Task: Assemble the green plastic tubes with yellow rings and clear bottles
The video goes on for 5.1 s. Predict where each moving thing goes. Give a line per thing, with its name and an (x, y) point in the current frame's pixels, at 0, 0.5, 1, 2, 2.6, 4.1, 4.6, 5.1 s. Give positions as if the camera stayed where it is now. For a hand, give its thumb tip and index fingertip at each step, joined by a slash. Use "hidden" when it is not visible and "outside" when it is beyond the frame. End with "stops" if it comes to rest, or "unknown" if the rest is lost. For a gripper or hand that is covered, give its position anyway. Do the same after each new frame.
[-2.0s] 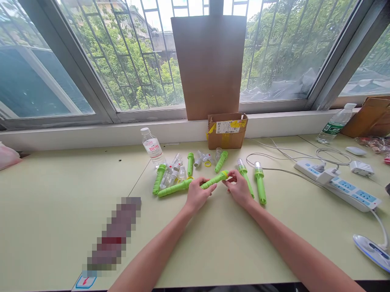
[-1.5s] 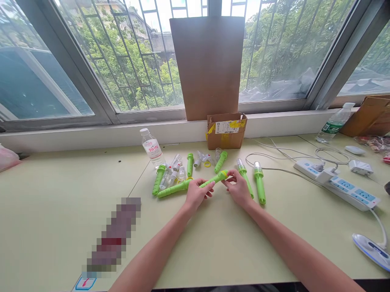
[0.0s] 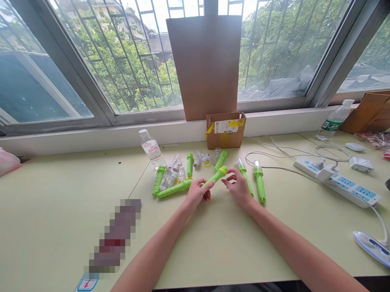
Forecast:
yellow ring: (224, 170) (224, 171) (223, 171) (223, 176) (221, 174) (221, 175) (218, 175) (214, 169)
right hand: (222, 179)/(226, 174) (222, 178)/(226, 177) (222, 178)/(225, 176) (223, 179)/(224, 178) (222, 179)/(225, 179) (221, 179)/(223, 180) (220, 180)/(222, 181) (215, 186)/(222, 164)

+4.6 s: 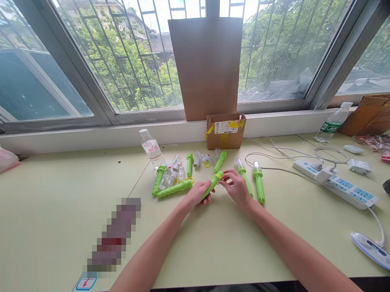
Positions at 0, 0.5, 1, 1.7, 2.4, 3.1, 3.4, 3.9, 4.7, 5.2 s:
green plastic tube: (212, 184) (209, 180) (208, 179) (204, 175) (207, 176) (209, 179) (211, 179) (211, 180) (211, 179) (206, 178)
yellow ring: (219, 175) (215, 169) (212, 167) (206, 165) (209, 166) (212, 168) (215, 170) (216, 171) (213, 170) (204, 169)
small white bulb insert: (206, 158) (206, 158) (206, 158) (206, 158) (217, 161) (217, 161) (219, 162) (218, 165) (214, 161) (202, 160)
left hand: (214, 179)/(216, 192) (210, 175)/(213, 186) (209, 175)/(211, 184) (208, 175)/(205, 182) (212, 177)/(207, 183) (216, 181)/(210, 183) (217, 184)/(213, 182) (218, 185)/(215, 184) (217, 182)/(213, 186) (215, 184)/(210, 182)
right hand: (221, 180)/(222, 181) (216, 186)/(223, 163) (233, 167)/(220, 168) (212, 166)/(210, 162) (223, 157)/(222, 157) (222, 152)/(221, 156) (222, 152)/(221, 156) (218, 157)/(217, 162) (215, 154)/(212, 157) (220, 157)/(219, 153)

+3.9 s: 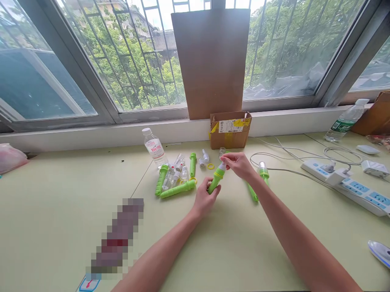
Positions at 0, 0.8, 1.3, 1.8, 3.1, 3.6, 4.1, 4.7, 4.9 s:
yellow ring: (219, 172) (217, 171) (208, 170) (209, 169) (220, 172) (221, 175) (222, 175) (223, 185) (223, 186)
small white bulb insert: (222, 166) (218, 162) (206, 161) (208, 160) (223, 163) (223, 168) (227, 169) (232, 184) (231, 187)
clear bottle-shaped cap: (222, 152) (222, 152) (222, 152) (221, 152) (226, 153) (225, 161) (230, 165) (237, 186) (234, 189)
left hand: (221, 187)/(218, 185) (221, 184)/(216, 187) (219, 186)/(213, 184) (219, 186)/(214, 184) (218, 188)/(217, 182) (220, 185)/(221, 185) (219, 186)/(217, 180) (213, 185)/(219, 179) (213, 185)/(221, 180)
right hand: (222, 158)/(220, 162) (219, 155)/(216, 158) (224, 158)/(223, 154) (217, 161)/(217, 158) (227, 147)/(223, 146) (219, 161)/(221, 159) (224, 160)/(226, 161) (229, 188)/(233, 184) (227, 193)/(225, 184)

